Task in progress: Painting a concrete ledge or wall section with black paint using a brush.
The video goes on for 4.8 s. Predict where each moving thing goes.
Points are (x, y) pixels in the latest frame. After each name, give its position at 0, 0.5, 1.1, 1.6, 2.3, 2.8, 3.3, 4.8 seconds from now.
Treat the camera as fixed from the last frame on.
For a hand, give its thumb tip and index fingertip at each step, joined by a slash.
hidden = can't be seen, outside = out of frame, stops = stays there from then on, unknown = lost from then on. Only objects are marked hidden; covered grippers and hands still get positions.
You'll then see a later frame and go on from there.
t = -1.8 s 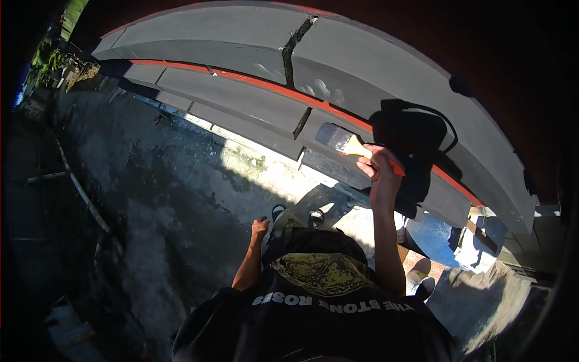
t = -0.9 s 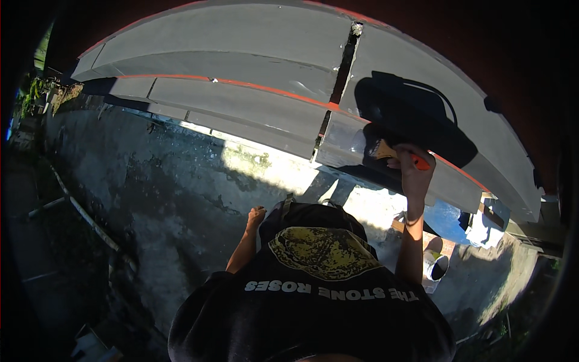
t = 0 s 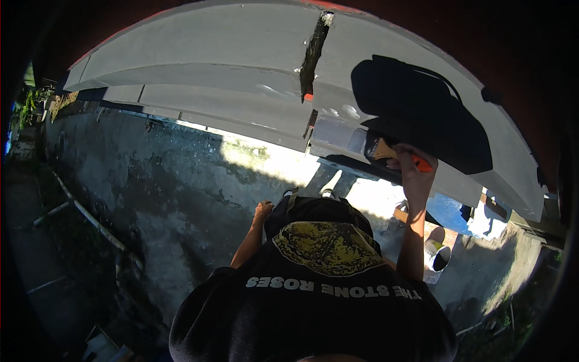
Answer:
orange-handled paintbrush: (394, 154) (392, 156) (396, 151) (390, 146) (381, 144) (378, 147) (373, 145) (415, 177)
left hand: (272, 205)/(271, 203) (271, 203)/(269, 201) (273, 204)/(271, 203) (272, 202)/(271, 201) (272, 200)/(271, 198) (272, 196)/(270, 192) (270, 196)/(269, 195) (265, 192)/(264, 190)
right hand: (400, 149)/(394, 144) (399, 151)/(391, 147) (392, 140)/(393, 137) (376, 146)/(377, 138) (370, 141)/(374, 129) (373, 156)/(378, 145) (376, 152)/(379, 142) (413, 184)/(413, 174)

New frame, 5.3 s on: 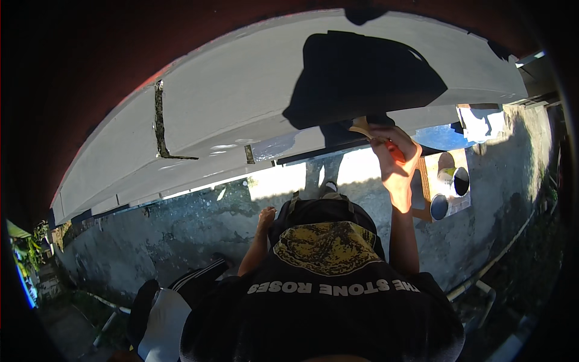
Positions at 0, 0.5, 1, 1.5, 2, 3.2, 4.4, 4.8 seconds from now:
orange-handled paintbrush: (374, 136) (395, 135) (304, 164) (298, 154) (260, 163) (360, 145) (306, 136) (304, 143)
left hand: (275, 210)/(274, 208) (268, 211)/(269, 212) (254, 189)/(258, 190) (252, 200)/(253, 198) (251, 205)/(252, 204) (246, 211)/(247, 209) stops
right hand: (377, 144)/(374, 133) (393, 137)/(394, 128) (300, 158)/(302, 150) (291, 147)/(298, 152) (258, 155)/(264, 153) (358, 133)/(359, 141) (304, 122)/(302, 128) (303, 126)/(302, 132)

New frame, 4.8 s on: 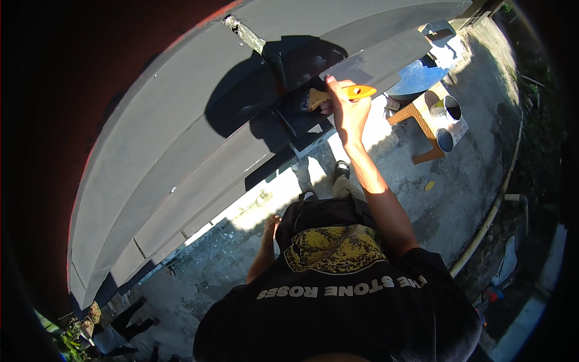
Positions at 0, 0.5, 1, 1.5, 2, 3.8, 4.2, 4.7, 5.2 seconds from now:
orange-handled paintbrush: (335, 96) (393, 63) (405, 58) (389, 69) (342, 110) (377, 76) (413, 64) (349, 123) (377, 92)
right hand: (329, 81)/(328, 89) (397, 50)/(396, 58) (412, 47)/(409, 53) (398, 61)/(395, 60) (337, 103)/(332, 103) (388, 70)/(387, 70) (412, 60)/(414, 58) (345, 122)/(344, 111) (375, 85)/(372, 82)

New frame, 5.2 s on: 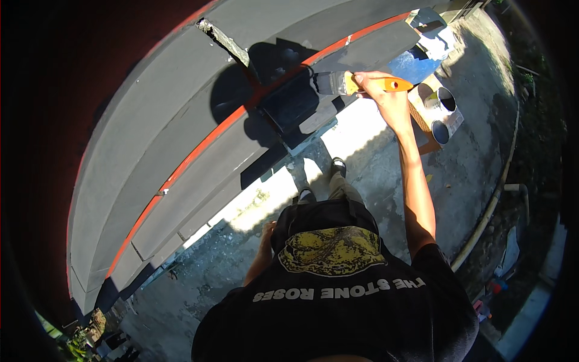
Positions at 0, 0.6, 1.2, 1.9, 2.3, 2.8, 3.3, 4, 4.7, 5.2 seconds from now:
orange-handled paintbrush: (364, 84) (372, 87) (350, 65) (330, 76) (358, 64) (386, 50) (416, 43) (399, 41) (415, 40) (377, 61)
left hand: (275, 222)/(277, 222) (274, 220)/(276, 221) (276, 220)/(277, 220) (272, 222)/(274, 223) (273, 227)/(276, 227) (280, 207)/(283, 208) (297, 203)/(299, 205) (305, 202)/(307, 202) (301, 212)/(303, 212) (290, 209)/(292, 209)
right hand: (361, 78)/(358, 75) (366, 83)/(366, 76) (343, 59)/(345, 61) (321, 72)/(320, 71) (361, 55)/(360, 55) (388, 40)/(386, 42) (411, 36)/(411, 40) (397, 34)/(397, 38) (412, 32)/(410, 35) (372, 55)/(371, 57)

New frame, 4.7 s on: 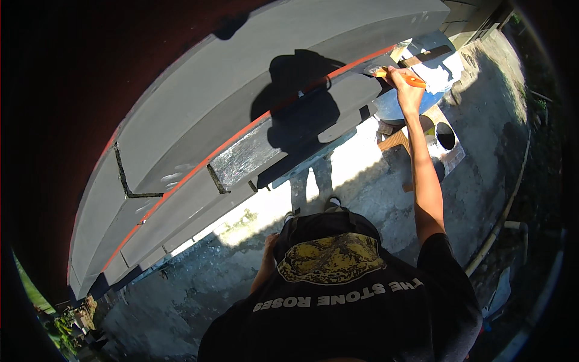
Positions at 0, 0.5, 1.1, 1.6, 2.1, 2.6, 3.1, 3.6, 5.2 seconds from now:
orange-handled paintbrush: (394, 77) (333, 113) (341, 99) (304, 118) (358, 80) (295, 126) (293, 141) (395, 85) (218, 198)
left hand: (279, 241)/(282, 240) (269, 236)/(272, 235) (256, 241)/(259, 240) (255, 244)/(259, 243) unknown
right hand: (391, 69)/(389, 72) (327, 107)/(328, 108) (340, 95)/(341, 94) (305, 124)/(301, 111) (348, 82)/(353, 78) (285, 126)/(288, 123) (290, 145)/(291, 136) (389, 86)/(391, 79) (214, 199)/(209, 191)

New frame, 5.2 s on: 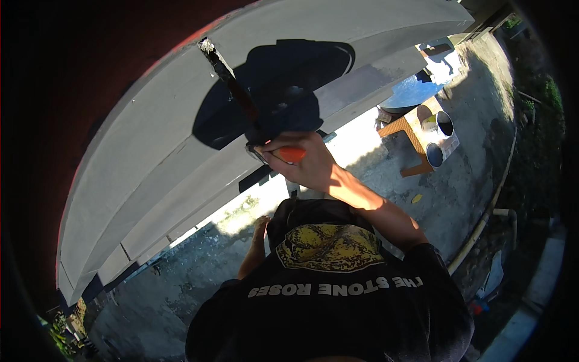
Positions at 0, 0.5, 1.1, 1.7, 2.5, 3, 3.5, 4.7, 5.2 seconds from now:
orange-handled paintbrush: (276, 154) (289, 125) (406, 69) (437, 60) (413, 58) (397, 80) (417, 66) (381, 70) (364, 102)
right hand: (271, 155)/(265, 146) (298, 118)/(298, 109) (399, 64)/(400, 67) (431, 57)/(434, 57) (407, 58)/(413, 63) (393, 79)/(393, 77) (413, 63)/(411, 64) (380, 70)/(379, 69) (368, 98)/(364, 89)

